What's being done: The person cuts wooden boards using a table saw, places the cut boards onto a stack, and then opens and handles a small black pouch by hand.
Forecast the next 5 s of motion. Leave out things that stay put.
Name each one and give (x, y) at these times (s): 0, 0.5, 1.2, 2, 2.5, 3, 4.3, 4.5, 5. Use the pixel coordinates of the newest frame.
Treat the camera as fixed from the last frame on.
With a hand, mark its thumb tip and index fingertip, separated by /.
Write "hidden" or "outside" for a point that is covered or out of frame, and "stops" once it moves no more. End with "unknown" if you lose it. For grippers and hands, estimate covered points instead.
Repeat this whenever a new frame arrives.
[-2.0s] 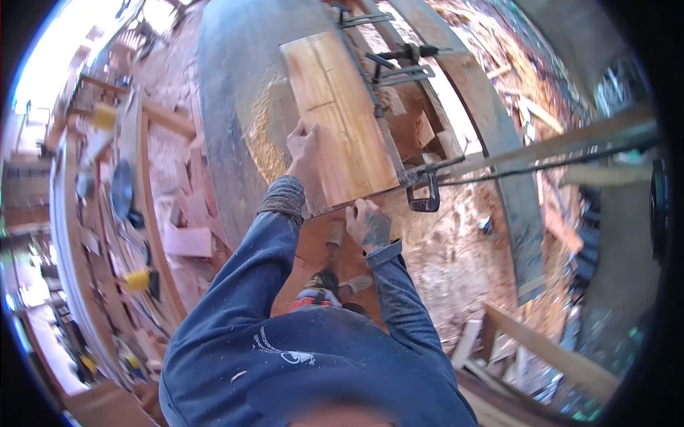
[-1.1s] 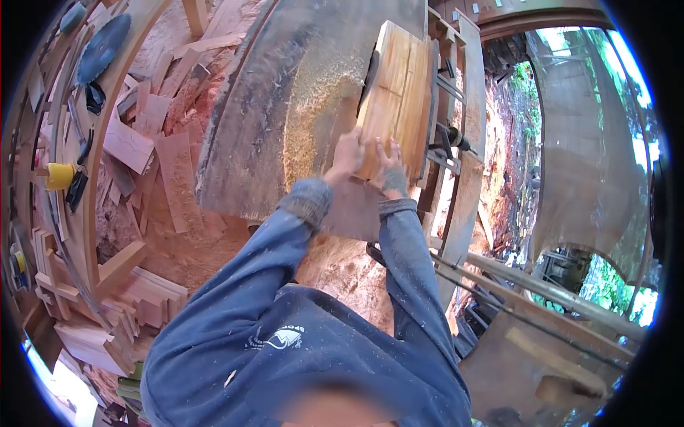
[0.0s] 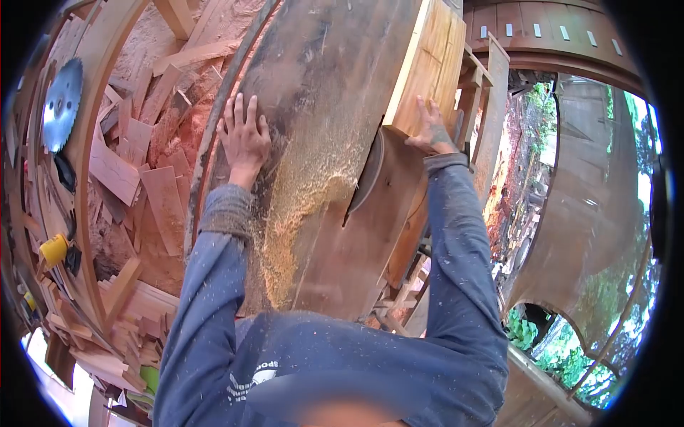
yellowish wooden board with dark streak: (430, 66) (418, 57) (309, 28) (162, 374) (217, 417) (230, 419) outside outside (148, 415)
left hand: (261, 117)/(254, 96) (261, 115)/(255, 93) (251, 115)/(238, 97) (176, 205)/(171, 193) (161, 297)/(176, 291) (191, 367)/(203, 359) outside/(218, 425) (194, 422)/(201, 418) (157, 380)/(163, 379)
right hand: (407, 138)/(417, 98) (451, 63)/(453, 79) (341, 10)/(374, 26) (230, 285)/(263, 278) (304, 341)/(324, 340) (324, 328)/(317, 315) (190, 390)/(188, 383) (196, 398)/(194, 391) (186, 395)/(187, 389)

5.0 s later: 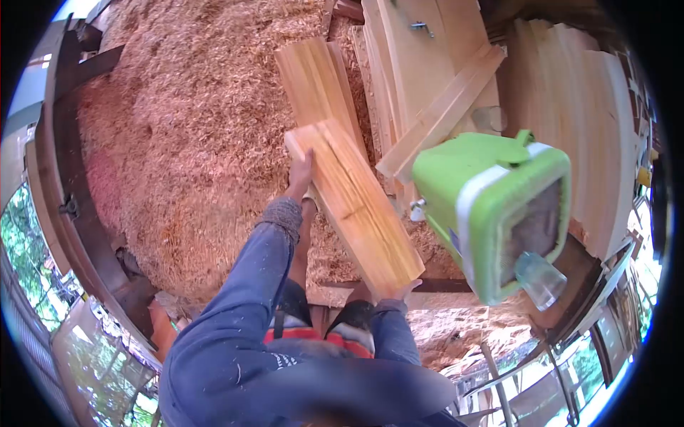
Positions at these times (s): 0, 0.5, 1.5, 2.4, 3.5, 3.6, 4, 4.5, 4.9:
yellowish wooden board with dark streak: (354, 205) (326, 118) (488, 306) (488, 306) hidden hidden hidden hidden hidden
pale pink wooden board: (604, 155) (604, 155) (604, 155) (606, 158) (575, 258) (573, 272) (572, 310) (566, 329) (562, 323)
left hand: (312, 151)/(306, 162) (271, 159)/(272, 157) (542, 294)/(541, 288) (609, 238)/(601, 219) (614, 248)/(601, 245) (607, 256)/(599, 251) (601, 288)/(598, 291) (594, 325)/(586, 327) (582, 325)/(578, 320)
right hand: (422, 279)/(403, 263) (355, 205)/(341, 210) (483, 326)/(477, 323) (623, 232)/(621, 230) (598, 333)/(595, 320) (593, 346)/(593, 331) (570, 384)/(578, 369) (543, 380)/(542, 370) (548, 363)/(548, 354)

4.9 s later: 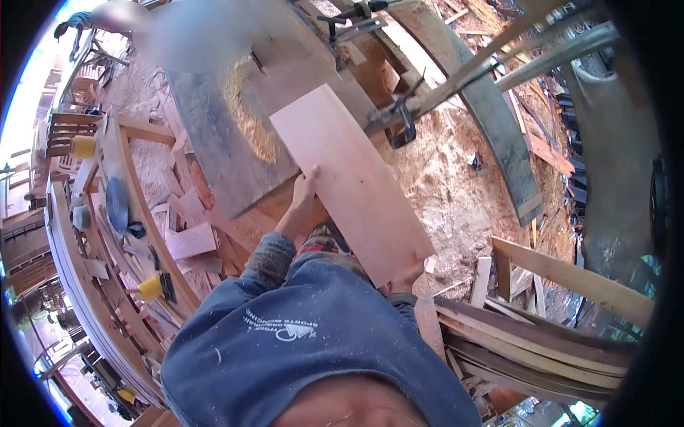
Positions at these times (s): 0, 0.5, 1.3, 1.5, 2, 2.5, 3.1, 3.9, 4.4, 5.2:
pale pink wooden board: (353, 184) (335, 124) (322, 107) (311, 102) (302, 85) (297, 86) (277, 65) (261, 67) (245, 56) (226, 44)
left hand: (315, 165)/(320, 171) (306, 122)/(293, 110) (294, 101)/(284, 96) (292, 96)/(277, 91) (280, 78)/(267, 75) (300, 109)/(280, 103) (283, 84)/(273, 84) (301, 117)/(280, 109) (288, 93)/(274, 89) (190, 111)/(194, 112)
right hand: (422, 251)/(411, 237) (402, 192)/(389, 182) (390, 166)/(377, 158) (386, 160)/(373, 152) (375, 140)/(360, 133) (344, 155)/(339, 175) (319, 124)/(318, 141) (334, 123)/(304, 93) (318, 99)/(291, 73) (294, 71)/(271, 46)

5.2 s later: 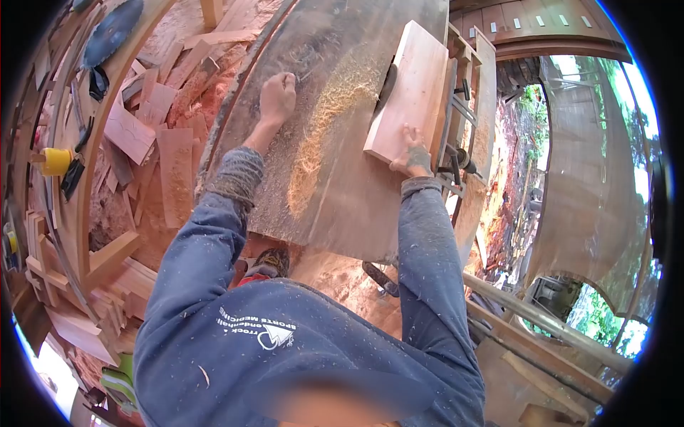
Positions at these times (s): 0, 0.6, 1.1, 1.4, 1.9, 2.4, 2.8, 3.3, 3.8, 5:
pale pink wooden board: (410, 94) (421, 48) (425, 18) (423, 28) (371, 16) (289, 14) (185, 88) (177, 313) (187, 406) (145, 425)
left hand: (291, 73)/(289, 74) (308, 44)/(304, 29) (310, 41)/(308, 24) (310, 39)/(307, 23) (308, 41)/(304, 26) (229, 38)/(230, 35) (193, 66)/(204, 78) (150, 274)/(172, 275) (201, 400)/(203, 384) (160, 415)/(165, 413)
right hand: (394, 168)/(407, 124) (408, 120)/(416, 84) (428, 41)/(433, 36) (435, 40)/(450, 52) (386, 1)/(405, 10) (307, 10)/(336, 20) (249, 148)/(285, 137) (233, 256)/(242, 248) (166, 342)/(180, 327) (157, 398)/(168, 396)

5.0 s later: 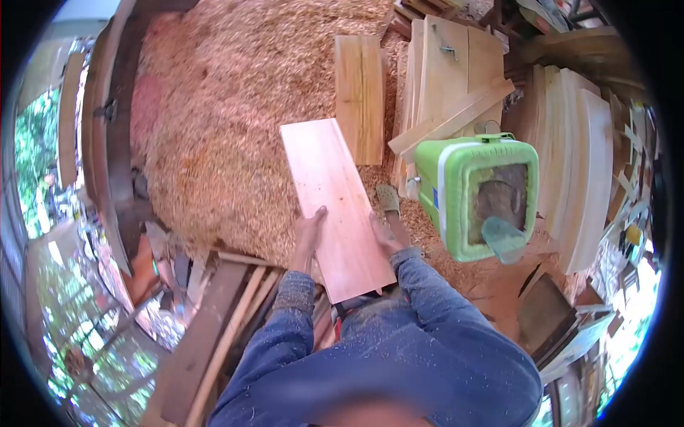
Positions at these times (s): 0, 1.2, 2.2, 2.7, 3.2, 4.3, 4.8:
pale pink wooden board: (337, 205) (425, 94) (425, 94) hidden hidden hidden hidden
pale pink wooden board: (591, 176) (591, 176) (561, 261) (533, 303) (528, 354) (535, 373) (538, 375)
left hand: (325, 208)/(322, 213) (337, 241)/(335, 237) (566, 239)/(555, 236) (576, 268)/(565, 262) (572, 349)/(564, 348) (548, 374)/(552, 371) (549, 371)/(555, 365)
right hand: (375, 207)/(376, 225) (509, 303)/(504, 306) (545, 327)/(539, 326) (508, 371)/(498, 358) (470, 394)/(472, 378) (511, 391)/(513, 381) (520, 385)/(516, 381)

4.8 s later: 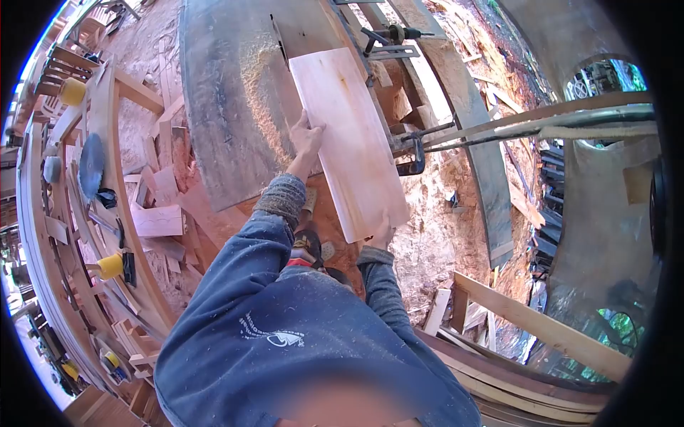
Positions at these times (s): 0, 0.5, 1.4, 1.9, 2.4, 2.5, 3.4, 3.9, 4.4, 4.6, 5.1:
pale pink wooden board: (351, 141) (346, 133) (325, 96) (312, 83) (294, 67) (295, 65) (270, 20) outside outside outside (219, 3)
left hand: (322, 124)/(304, 109) (320, 117)/(302, 105) (316, 108)/(298, 99) (317, 114)/(307, 110) (308, 96)/(301, 95) (308, 96)/(301, 95) (236, 91)/(238, 86) (206, 51)/(197, 47) stops
right hand: (386, 210)/(388, 207) (384, 201)/(382, 200) (364, 186)/(354, 205) (345, 151)/(345, 174) (348, 144)/(328, 105) (350, 143)/(326, 105) (318, 67)/(302, 37) (302, 29)/(288, 7) outside outside outside

